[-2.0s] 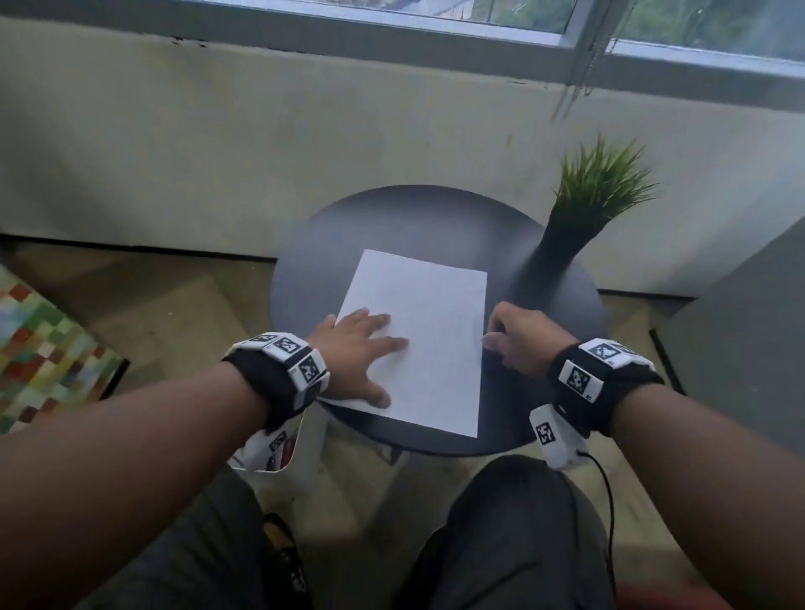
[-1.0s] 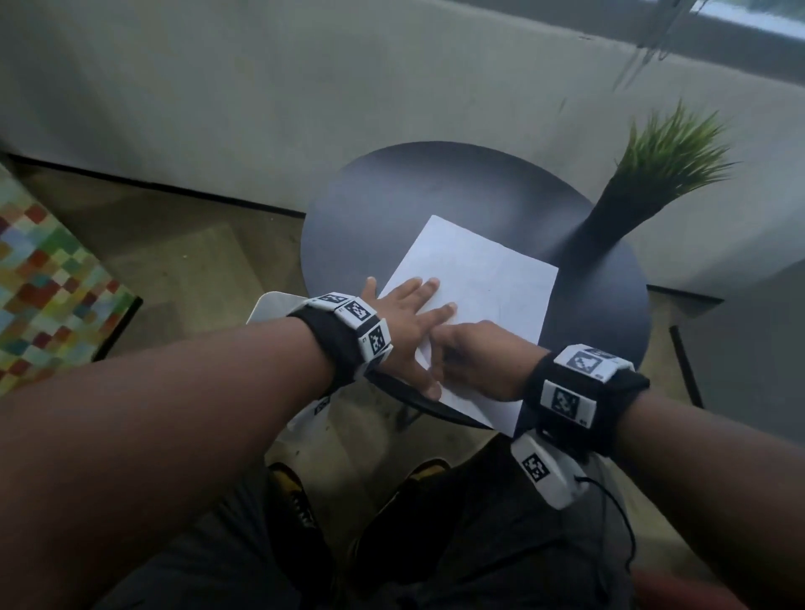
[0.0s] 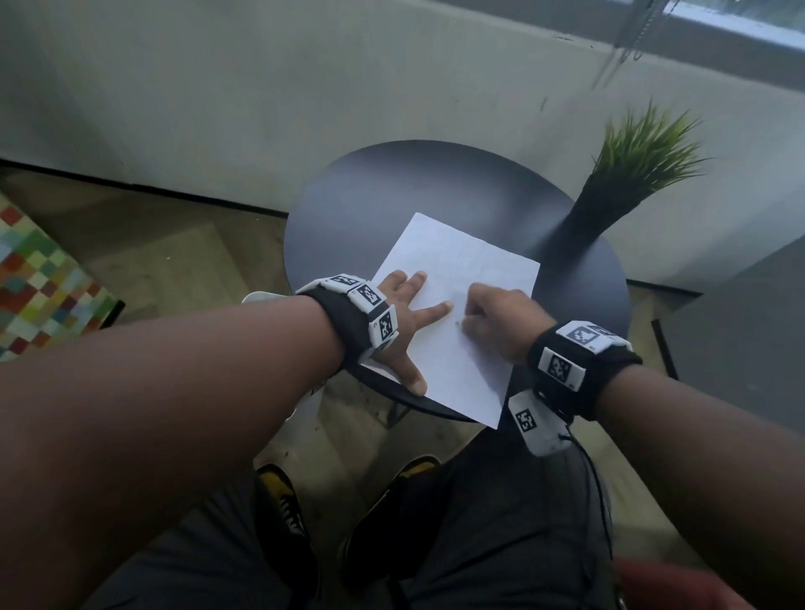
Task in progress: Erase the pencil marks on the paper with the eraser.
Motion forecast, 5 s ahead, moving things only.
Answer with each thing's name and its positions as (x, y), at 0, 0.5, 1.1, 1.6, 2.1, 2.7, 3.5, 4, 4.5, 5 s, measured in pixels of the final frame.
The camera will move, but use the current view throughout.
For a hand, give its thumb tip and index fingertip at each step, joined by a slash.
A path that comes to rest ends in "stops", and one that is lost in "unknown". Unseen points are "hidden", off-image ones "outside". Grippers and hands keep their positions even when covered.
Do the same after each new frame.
white sheet of paper: (449, 312) (450, 314) (452, 319) (450, 319) (452, 313) (448, 309) (448, 306) (465, 309) stops
small white eraser: (459, 323) (464, 320) hidden hidden hidden hidden (489, 352) hidden hidden hidden
left hand: (422, 390)/(448, 298) (439, 386)/(451, 299) (428, 392)/(450, 301) (429, 393)/(457, 307) (439, 389)/(457, 299) (452, 397)/(459, 301) (406, 379)/(419, 291) (435, 391)/(443, 301) stops
right hand: (465, 320)/(470, 320) (470, 317)/(478, 319) (445, 357)/(449, 358) (454, 346)/(456, 345) (479, 339)/(486, 339) (484, 367)/(491, 365) (496, 349)/(501, 348) (475, 322)/(480, 320) (428, 347)/(424, 341) (451, 329)/(453, 325)

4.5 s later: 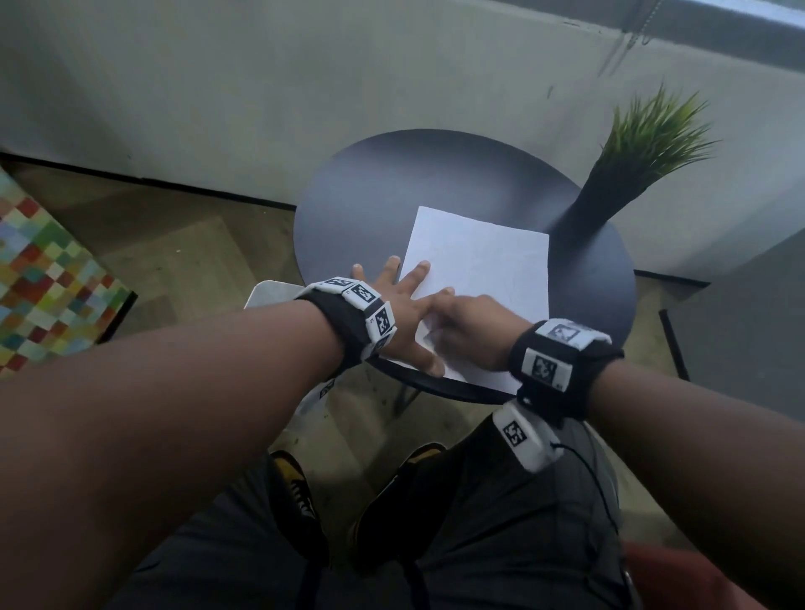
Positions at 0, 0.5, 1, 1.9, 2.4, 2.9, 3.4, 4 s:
white sheet of paper: (472, 292) (471, 294) (471, 294) (477, 291) (480, 292) (479, 292) (482, 307) (487, 317)
left hand: (444, 372)/(453, 288) (446, 373)/(452, 288) (447, 372)/(452, 287) (416, 366)/(436, 284) (414, 369)/(444, 291) (414, 369)/(446, 292) (421, 371)/(432, 282) (417, 378)/(435, 286)
right hand: (436, 331)/(432, 325) (458, 313)/(461, 310) (463, 321)/(468, 321) (455, 309)/(460, 309) (436, 347)/(432, 342) (464, 313)/(465, 311) (477, 308)/(485, 307) (426, 331)/(424, 323)

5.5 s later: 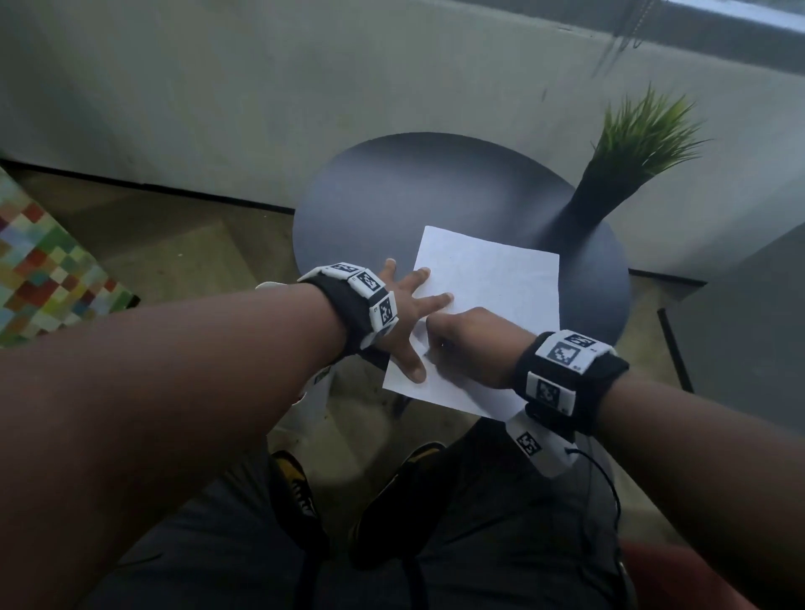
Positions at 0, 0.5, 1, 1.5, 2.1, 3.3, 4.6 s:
white sheet of paper: (482, 318) (481, 324) (475, 325) (477, 324) (476, 326) (474, 324) (463, 327)
left hand: (421, 379)/(449, 294) (412, 381)/(459, 300) (401, 374)/(456, 296) (435, 375)/(450, 292) (431, 377)/(462, 292) (424, 378)/(474, 303) (417, 378)/(469, 302)
right hand: (435, 350)/(438, 345) (479, 304)/(484, 305) (455, 356)/(464, 353) (478, 304)/(484, 306) (476, 311)/(480, 315) (463, 360)/(464, 356) (466, 353)/(464, 355)

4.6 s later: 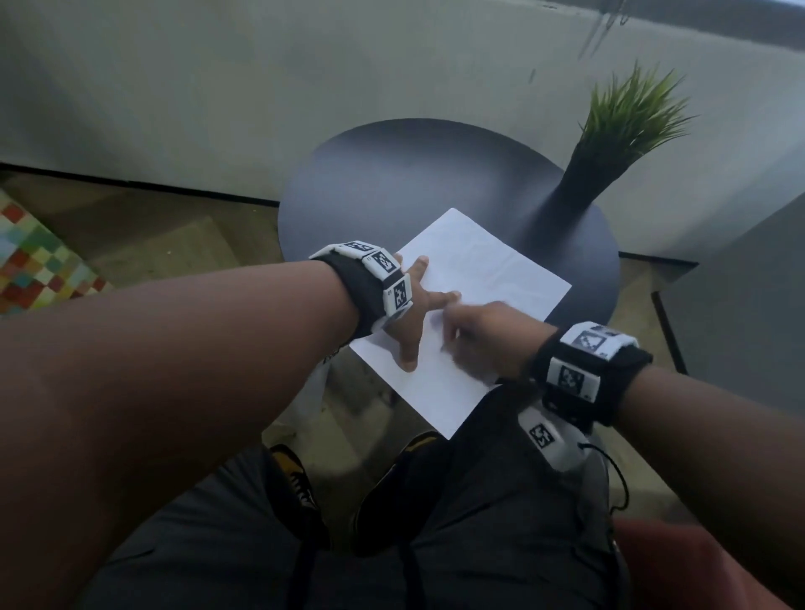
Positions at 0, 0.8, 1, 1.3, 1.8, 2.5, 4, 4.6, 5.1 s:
white sheet of paper: (453, 314) (456, 311) (456, 311) (455, 314) (452, 316) (414, 354) (420, 347) (419, 348) (429, 336)
left hand: (408, 366)/(458, 289) (443, 380)/(471, 285) (444, 381)/(475, 287) (442, 377)/(480, 287) (443, 380)/(480, 287) (433, 375)/(461, 281) (432, 372)/(468, 282) (433, 372)/(469, 283) (431, 361)/(438, 277)
right hand: (456, 340)/(454, 342) (459, 348)/(466, 348) (489, 304)/(495, 305) (497, 304)/(503, 305) (470, 376)/(473, 367) (490, 308)/(491, 307) (455, 361)/(451, 357) (472, 322)/(476, 320) (488, 305)/(494, 306)

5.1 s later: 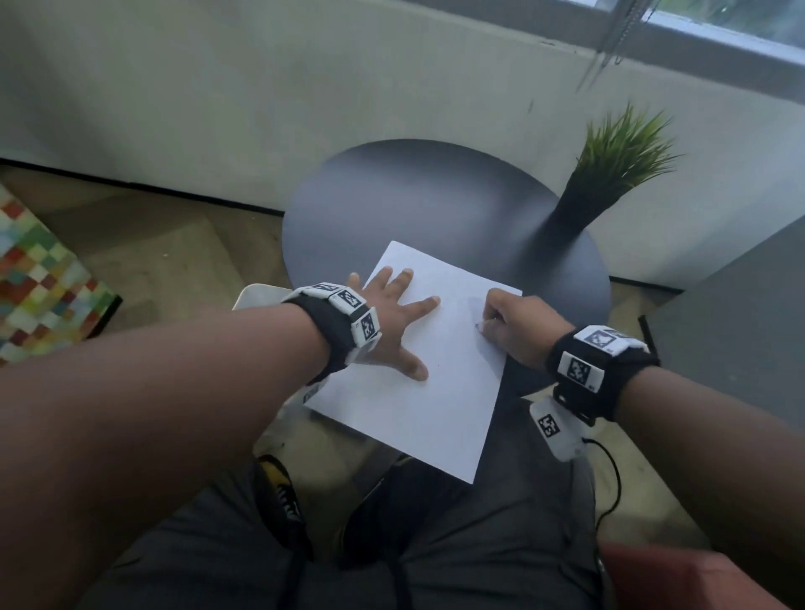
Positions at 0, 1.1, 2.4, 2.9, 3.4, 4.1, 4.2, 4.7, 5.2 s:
white sheet of paper: (425, 351) (447, 345) (462, 335) (464, 331) (462, 329) (472, 300) (472, 300) (471, 299) (461, 332)
small white eraser: (479, 327) (473, 322) (453, 310) hidden hidden hidden hidden hidden hidden
left hand: (427, 375)/(436, 294) (408, 376)/(422, 293) (403, 374)/(427, 293) (406, 374)/(437, 296) (412, 374)/(439, 295) (419, 375)/(438, 299) (419, 375)/(438, 299) (422, 377)/(436, 299) (418, 340)/(403, 271)
right hand: (483, 323)/(489, 324) (479, 322)/(486, 323) (458, 308)/(462, 310) (445, 348)/(448, 347) (466, 337)/(471, 339) (472, 318)/(476, 320) (437, 361)/(443, 358) (471, 335)/(475, 337) (488, 351)/(492, 348)

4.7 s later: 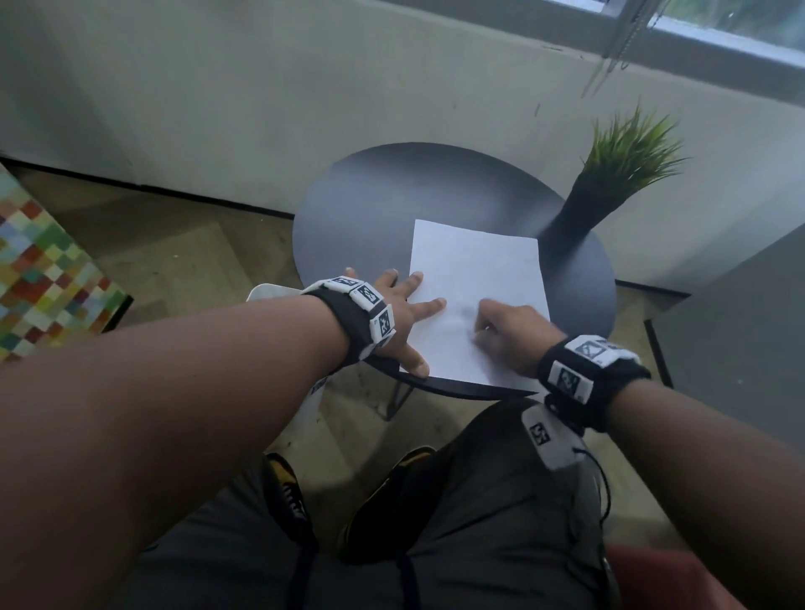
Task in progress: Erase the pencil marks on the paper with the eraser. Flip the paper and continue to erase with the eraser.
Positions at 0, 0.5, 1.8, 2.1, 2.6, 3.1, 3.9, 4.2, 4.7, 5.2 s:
white sheet of paper: (478, 299) (468, 332) (486, 362) (486, 362) (488, 362) (486, 364) (462, 363) (451, 359) (425, 316) (499, 150)
small white eraser: hidden hidden hidden hidden hidden (458, 303) (543, 308) (546, 312) (553, 311) (563, 311)
left hand: (429, 375)/(444, 299) (425, 339)/(410, 271) (427, 372)/(433, 285) (428, 372)/(433, 284) (428, 374)/(435, 286) (424, 369)/(442, 287) (400, 366)/(412, 291) (351, 320)/(325, 318) (377, 285)/(372, 299) (417, 180)/(428, 173)
right hand: (478, 335)/(482, 336) (494, 350)/(498, 347) (440, 329)/(437, 329) (440, 337)/(436, 337) (426, 323)/(420, 319) (462, 301)/(465, 300) (548, 310)/(545, 309) (528, 339)/(537, 341) (494, 312)/(511, 301) (560, 220)/(547, 217)

